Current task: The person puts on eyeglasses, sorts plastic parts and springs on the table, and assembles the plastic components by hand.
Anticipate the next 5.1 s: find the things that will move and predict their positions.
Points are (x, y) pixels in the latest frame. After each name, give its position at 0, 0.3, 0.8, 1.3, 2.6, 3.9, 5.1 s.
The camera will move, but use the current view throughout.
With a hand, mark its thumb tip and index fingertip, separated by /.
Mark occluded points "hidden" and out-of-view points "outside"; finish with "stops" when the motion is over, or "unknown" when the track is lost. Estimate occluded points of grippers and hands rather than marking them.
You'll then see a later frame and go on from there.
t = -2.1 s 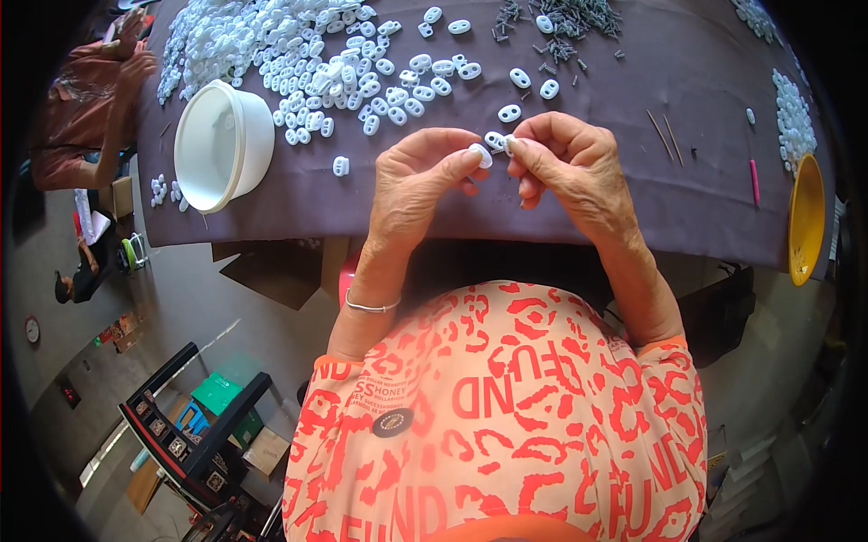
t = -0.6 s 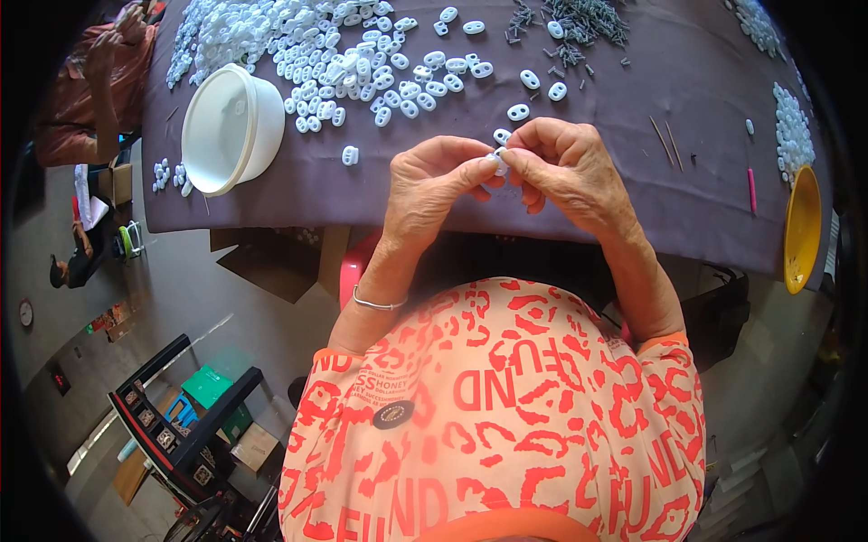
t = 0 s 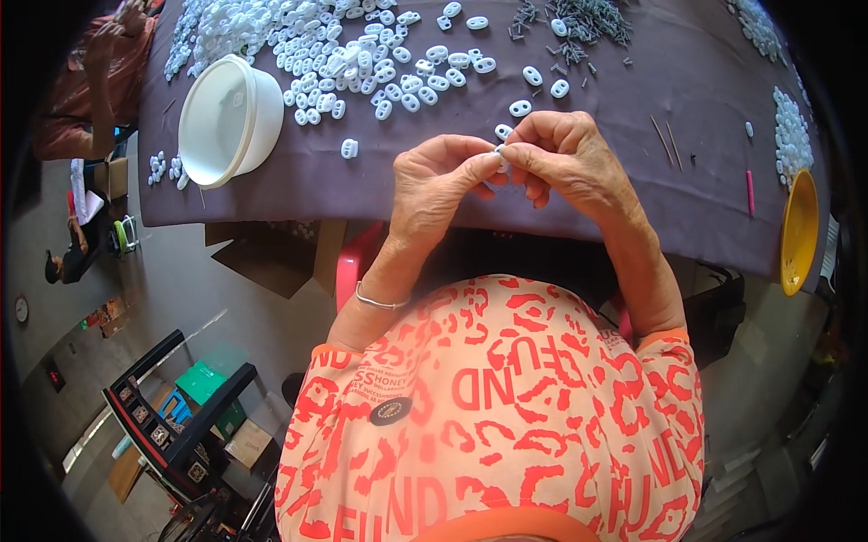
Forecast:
white oval cord-lock housing: (500, 163) (504, 158) (490, 136) (491, 137) (497, 161) (485, 143) (480, 153)
small white cord-lock plunger: (499, 150) (502, 146) (497, 132) hidden (494, 150) hidden hidden
left hand: (494, 156)/(493, 151) (495, 153)/(495, 147) (475, 133)/(476, 134) (476, 130)/(479, 130) (487, 158)/(488, 152) (467, 137)/(473, 135) (467, 149)/(479, 151)
right hand: (505, 146)/(509, 155) (507, 143)/(512, 149) (494, 146)/(495, 129) (492, 154)/(502, 134) (503, 149)/(504, 152) (490, 156)/(498, 138) (484, 163)/(498, 157)

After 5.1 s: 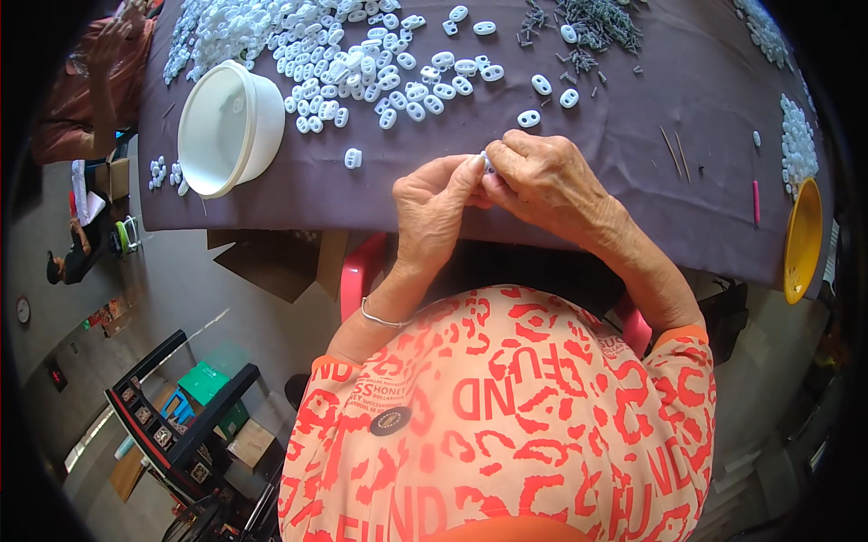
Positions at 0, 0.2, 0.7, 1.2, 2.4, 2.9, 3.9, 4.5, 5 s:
white oval cord-lock housing: (487, 163) (484, 162) (485, 165) (482, 164) (492, 173) (493, 183) (485, 182) (484, 181) (475, 157)
small white cord-lock plunger: hidden hidden hidden hidden (509, 140) (505, 145) (494, 149) stops
left hand: (474, 160)/(486, 161) (472, 162)/(483, 161) (476, 165)/(484, 163) (474, 164)/(482, 162) (480, 163)/(488, 169) (481, 170)/(490, 172) (481, 160)/(490, 164) (478, 161)/(488, 166) (461, 139)/(478, 137)
right hand: (491, 173)/(505, 167) (490, 175)/(501, 169) (491, 181)/(498, 169) (488, 179)/(496, 169) (513, 133)/(517, 139) (509, 141)/(510, 150) (500, 147)/(503, 157) (499, 145)/(502, 155) (504, 151)/(504, 157)

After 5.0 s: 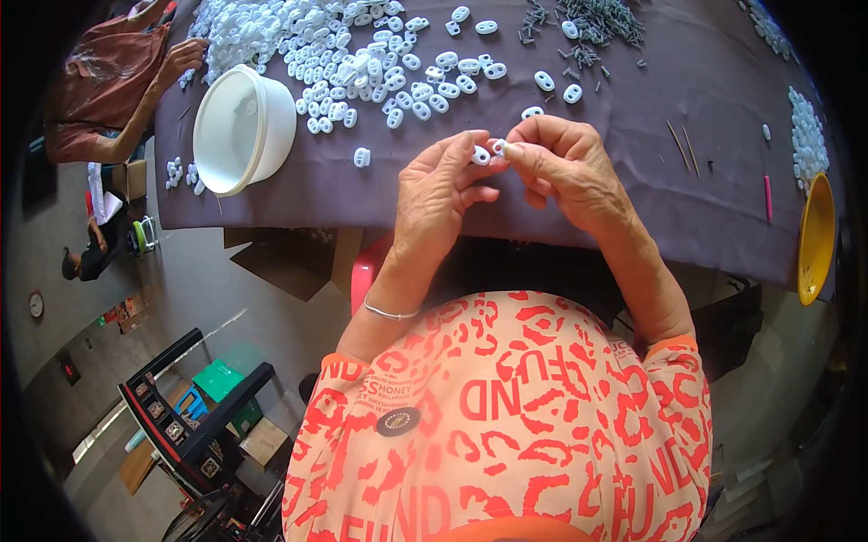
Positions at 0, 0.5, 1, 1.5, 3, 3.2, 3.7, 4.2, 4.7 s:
white oval cord-lock housing: (480, 156) (490, 152) (492, 160) (493, 164) (495, 169) (495, 169) (496, 162) (491, 159) (497, 156)
left hand: (466, 138)/(483, 136) (470, 150)/(485, 146) (470, 157)/(486, 148) (474, 161)/(486, 152) (483, 168)/(489, 159) (484, 169)/(490, 160) (485, 160)/(491, 155) stops
right hand: (506, 148)/(508, 155) (514, 131)/(511, 138) (514, 139)/(514, 146) (511, 142)/(515, 149) (506, 157)/(511, 164) (506, 159)/(512, 167) (511, 152)/(513, 148) (502, 158)/(505, 154) (506, 167)/(505, 143)

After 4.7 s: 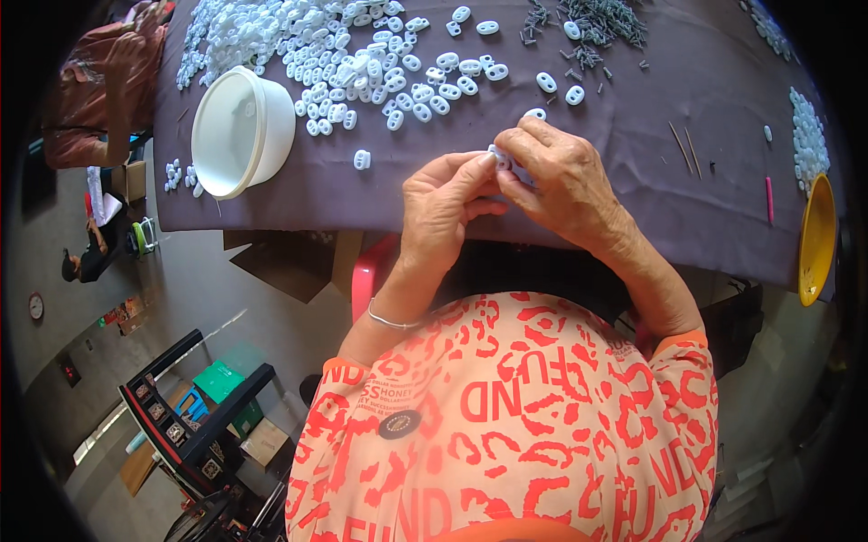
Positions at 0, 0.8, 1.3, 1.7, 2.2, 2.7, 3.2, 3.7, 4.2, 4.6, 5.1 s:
small white cord-lock plunger: (494, 149) hidden hidden hidden hidden hidden hidden (501, 158) (513, 134) (508, 137) (498, 146)
right hand: (508, 169)/(507, 145) (505, 178)/(509, 164) (501, 180)/(503, 168) (505, 183)/(500, 164) (504, 178)/(496, 154) (501, 176)/(493, 152) (501, 180)/(494, 160) (510, 159)/(506, 156) (519, 127)/(519, 135) (518, 130)/(515, 139) (504, 144)/(505, 147)

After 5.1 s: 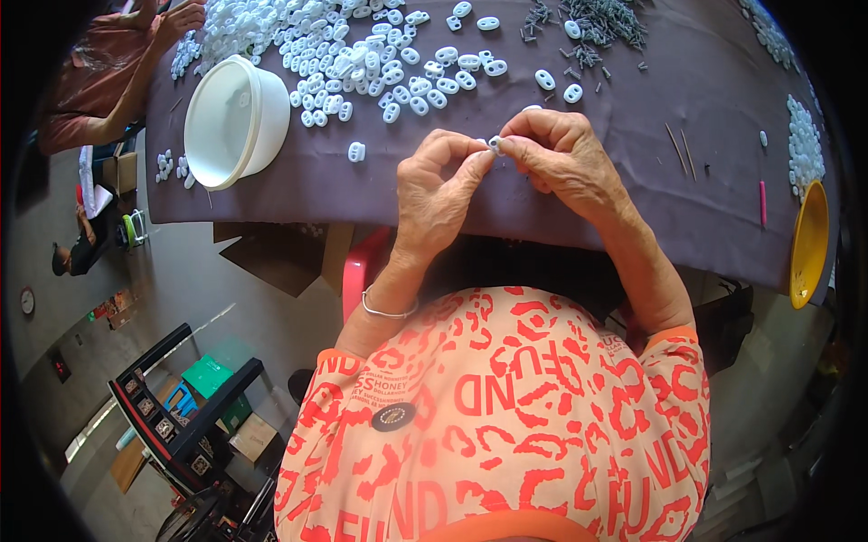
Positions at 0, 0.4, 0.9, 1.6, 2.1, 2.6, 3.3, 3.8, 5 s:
white oval cord-lock housing: (486, 156) (483, 152) (478, 151) (489, 167) (490, 172) (489, 174) (490, 174) (484, 167) (485, 153)
small white cord-lock plunger: (495, 142) (491, 139) (522, 134) (500, 146) (495, 155) (489, 161) (486, 162) (481, 157) (480, 147)
left hand: (489, 156)/(485, 151) (476, 149)/(474, 148) (480, 157)/(472, 137) (477, 163)/(480, 151) (481, 169)/(482, 160) (480, 170)/(482, 164) (478, 173)/(478, 165) (474, 165)/(473, 158) (476, 154)/(479, 154)
right hand: (501, 140)/(503, 144) (499, 138)/(500, 142) (526, 133)/(524, 137) (509, 145)/(511, 150) (505, 155)/(511, 160) (499, 159)/(508, 165) (496, 159)/(506, 162) (488, 155)/(498, 162) (499, 161)/(493, 130)

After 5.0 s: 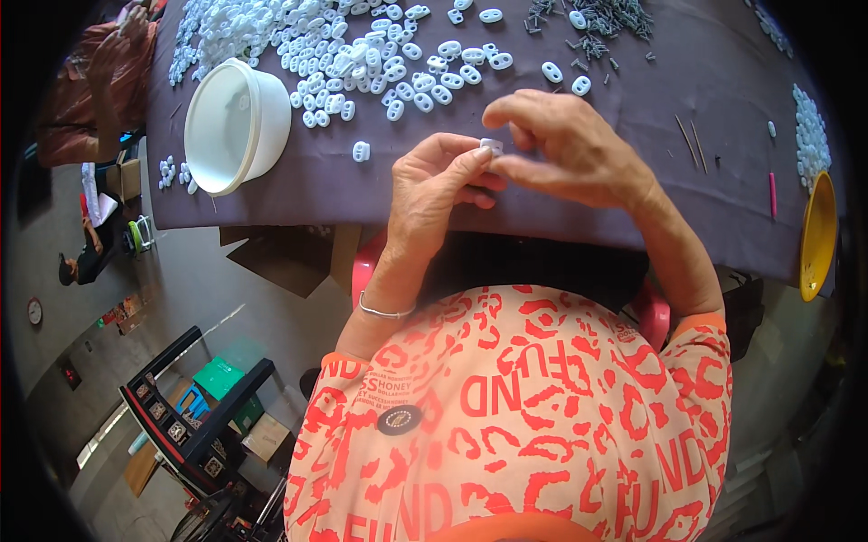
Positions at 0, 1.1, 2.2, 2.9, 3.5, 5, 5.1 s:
white oval cord-lock housing: (492, 148) (493, 158) (488, 161) (492, 160) hidden (340, 133) (340, 133)
small white cord-lock plunger: (487, 142) hidden hidden (485, 154) hidden (340, 126) (340, 126)
left hand: (483, 149)/(485, 150) (487, 160)/(496, 162) (483, 168)/(492, 165) (480, 164)/(489, 161) (485, 165)/(492, 166) (480, 132)/(474, 111) (505, 130)/(501, 107)
right hand: (506, 157)/(499, 124) (503, 174)/(515, 158) (498, 178)/(510, 170) (503, 172)/(496, 133) (504, 178)/(493, 156) (585, 111)/(582, 93) (584, 111)/(582, 93)

